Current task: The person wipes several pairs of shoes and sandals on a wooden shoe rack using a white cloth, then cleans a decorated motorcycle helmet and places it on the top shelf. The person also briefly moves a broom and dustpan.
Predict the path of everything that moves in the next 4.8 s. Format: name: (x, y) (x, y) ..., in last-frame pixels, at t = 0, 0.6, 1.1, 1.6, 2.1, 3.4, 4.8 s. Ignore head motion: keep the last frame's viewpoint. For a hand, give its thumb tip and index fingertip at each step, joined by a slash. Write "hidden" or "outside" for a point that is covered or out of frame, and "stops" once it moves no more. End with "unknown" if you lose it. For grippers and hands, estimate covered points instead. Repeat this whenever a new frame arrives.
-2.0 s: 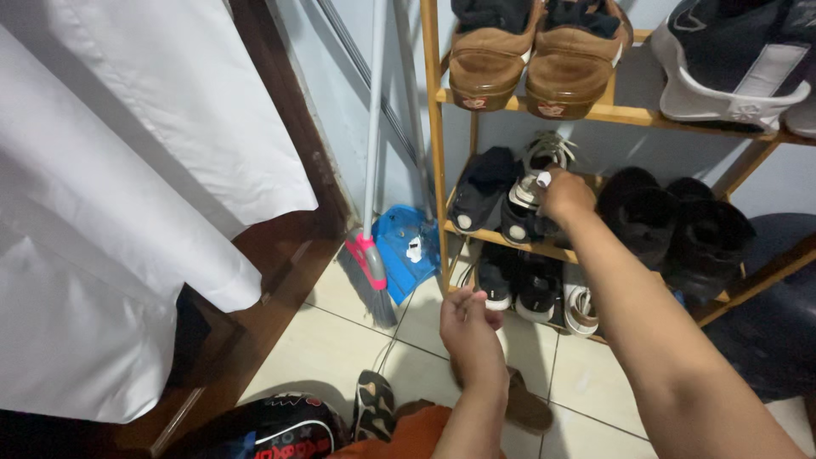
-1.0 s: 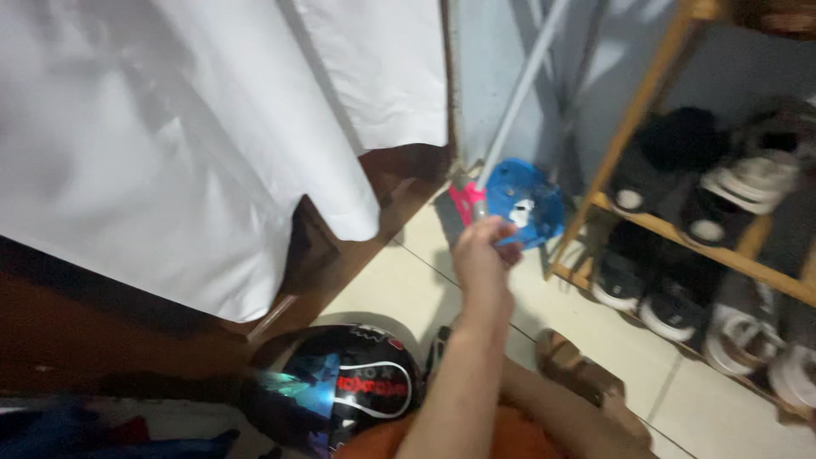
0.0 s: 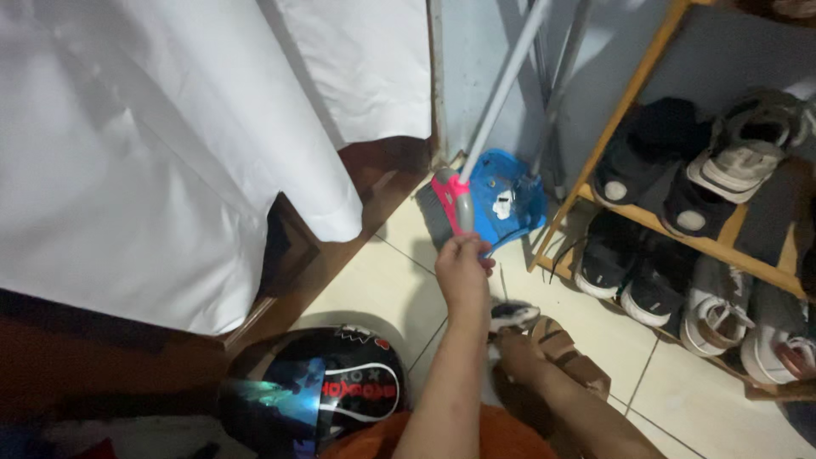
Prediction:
white and grey cloth: hidden hidden (604, 323) outside outside outside outside
cream and teal sneaker with orange marks: (510, 321) (525, 319) (584, 310) outside outside outside outside
left hand: (475, 242)/(481, 237) (493, 231)/(498, 224) (541, 250)/(540, 248) outside/(805, 364) outside (785, 381)/outside (796, 385)/(790, 359)
right hand: (511, 370)/(502, 340) (469, 305)/(470, 293) (586, 325)/(590, 310) outside outside outside outside

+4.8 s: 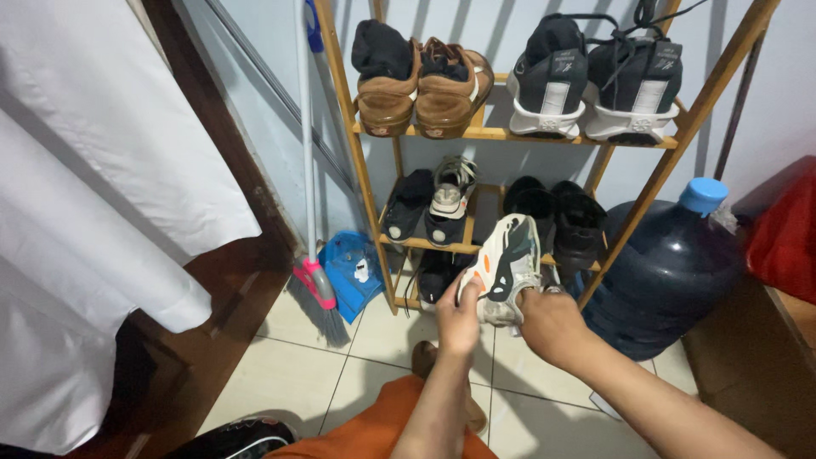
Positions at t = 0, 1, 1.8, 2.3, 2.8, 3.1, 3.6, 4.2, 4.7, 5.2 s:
white and grey cloth: (516, 329) (506, 286) (573, 262) (508, 312) (525, 304) (489, 311) (543, 303) (559, 300) (589, 245) (557, 241)
cream and teal sneaker with orange marks: (505, 268) (484, 270) (482, 278) (493, 270) (502, 266) (501, 262) (475, 268) (498, 267) (526, 286) (528, 293)
left hand: (473, 281)/(477, 271) (444, 278)/(458, 278) (444, 279)/(453, 282) (463, 275)/(468, 272) (458, 276)/(466, 267) (464, 277)/(465, 264) (434, 286)/(477, 284) (446, 278)/(483, 279) (494, 293)/(489, 266) (487, 285)/(487, 266)
right hand: (528, 322)/(523, 309) (507, 294)/(517, 279) (553, 274)/(559, 251) (510, 316)/(502, 297) (497, 307)/(494, 278) (488, 302)/(487, 271) (529, 296)/(536, 283) (539, 297)/(546, 283) (568, 254)/(571, 239) (557, 244)/(552, 228)

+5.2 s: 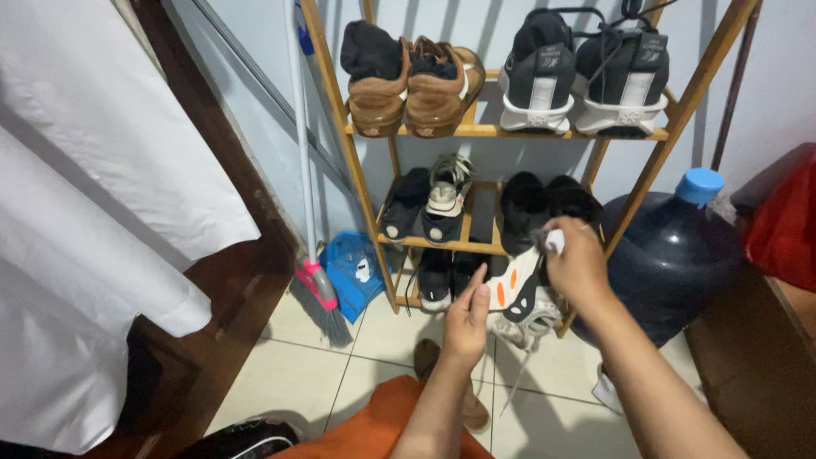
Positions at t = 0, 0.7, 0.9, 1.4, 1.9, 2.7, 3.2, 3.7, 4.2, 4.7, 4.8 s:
white and grey cloth: (551, 241) (529, 292) (587, 235) (555, 262) (521, 286) (516, 272) (552, 231) (570, 227) (535, 292) (544, 305) (568, 296)
cream and teal sneaker with orange marks: (523, 293) (514, 273) (516, 273) (494, 268) (471, 272) (489, 262) (528, 294) (512, 284) (474, 267) (460, 265) (461, 264)
left hand: (482, 286)/(483, 268) (444, 279)/(474, 275) (451, 283)/(488, 281) (449, 288)/(494, 283) (461, 286)/(445, 276) (493, 310)/(452, 261) (498, 327)/(478, 271) (455, 303)/(486, 285) (431, 293)/(480, 281) (424, 289)/(463, 274) (425, 288)/(460, 273)
right hand: (551, 244)/(546, 227) (515, 298)/(511, 285) (575, 228)/(579, 218) (536, 256)/(548, 245) (506, 280)/(513, 267) (521, 273)/(504, 250) (539, 229)/(530, 213) (552, 238)/(547, 222) (526, 283)/(527, 261) (533, 314)/(530, 299) (543, 294)/(542, 279)

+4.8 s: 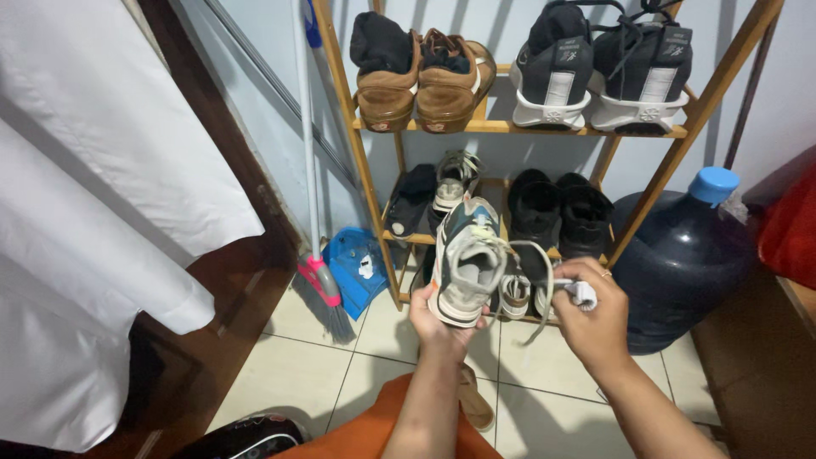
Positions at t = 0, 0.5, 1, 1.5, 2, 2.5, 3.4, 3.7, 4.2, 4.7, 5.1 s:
white and grey cloth: (578, 293) (565, 291) (527, 333) (517, 336) (572, 305) (562, 288) (441, 291) (438, 290) (407, 204) (415, 184) (405, 196)
cream and teal sneaker with orange marks: (468, 260) (466, 260) (503, 270) (507, 267) (470, 254) (499, 269) (410, 239) (401, 234) (397, 190) (408, 189) (402, 183)
left hand: (431, 284)/(466, 269) (437, 289)/(450, 278) (465, 293)/(475, 276) (456, 291)/(472, 274) (426, 286)/(445, 262) (449, 287)/(474, 270) (408, 274)/(383, 253) (417, 269)/(414, 244) (367, 277)/(367, 244) (367, 264)/(364, 244) (373, 269)/(386, 261)
right hand: (551, 291)/(552, 276) (565, 311)/(542, 269) (533, 348)/(514, 322) (512, 348)/(507, 321) (536, 301)/(551, 291) (549, 250)/(548, 256) (445, 296)/(431, 271) (441, 298)/(427, 274) (401, 208)/(405, 198) (412, 187)/(420, 183) (397, 195)/(405, 177)

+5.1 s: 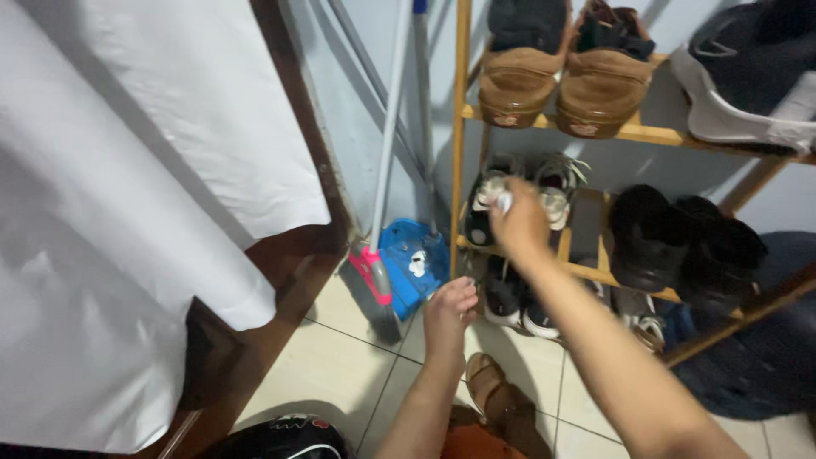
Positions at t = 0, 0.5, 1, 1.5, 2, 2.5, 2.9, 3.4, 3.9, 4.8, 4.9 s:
white and grey cloth: (502, 201) (557, 351) (530, 381) (504, 410) (597, 385) (698, 413) (631, 432) (675, 398) (602, 448) (610, 292) (590, 284)
brown two-strap sandal: (504, 403) (504, 403) (493, 399) (489, 391) (530, 341) (564, 291) (545, 277) (525, 289) (548, 286) (565, 298) (558, 291)
left hand: (454, 286)/(468, 276) (469, 288)/(488, 286) (470, 304)/(487, 304) (471, 307)/(488, 307) (470, 312)/(484, 319) (554, 327)/(606, 304) (520, 307)/(587, 290) (500, 305)/(543, 283) (521, 299)/(568, 283) (548, 308)/(584, 287) (540, 307)/(576, 283)
right hand: (493, 199)/(505, 179) (549, 361)/(551, 358) (509, 421)/(512, 408) (507, 382)/(491, 385) (595, 349)/(586, 345) (707, 375)/(669, 341) outside/(633, 395) (691, 386)/(671, 352) outside/(606, 423) (606, 362)/(598, 312) (600, 380)/(582, 340)

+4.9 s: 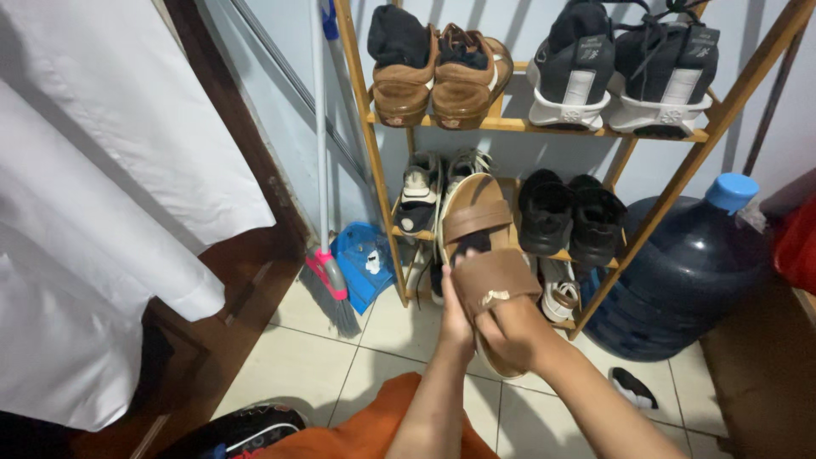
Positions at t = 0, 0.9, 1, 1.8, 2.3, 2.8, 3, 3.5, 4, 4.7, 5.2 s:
white and grey cloth: (473, 244) (500, 247) (503, 331) (503, 291) (563, 229) (543, 213) (537, 226) (507, 259) (535, 251) (516, 342) hidden
brown two-strap sandal: (488, 272) (498, 270) (482, 261) (492, 269) (516, 283) (515, 284) (516, 287) (507, 287) (513, 285) (509, 273) (501, 286)
left hand: (443, 268)/(474, 250) (454, 267)/(481, 255) (439, 262)/(472, 248) (450, 270)/(484, 269) (473, 273)/(496, 277) (479, 278)/(497, 283) (479, 276)/(500, 283) (481, 277)/(500, 285) (481, 267)/(499, 273) (472, 267)/(505, 264) (464, 274)/(498, 278)
right hand: (484, 316)/(472, 288) (505, 305)/(489, 260) (514, 340)/(493, 302) (509, 302)/(492, 276) (554, 226)/(558, 209) (541, 220)/(524, 198) (546, 227)/(522, 200) (517, 256)/(491, 237) (549, 252)/(516, 230) (525, 359)/(513, 313) (491, 296)/(481, 254)

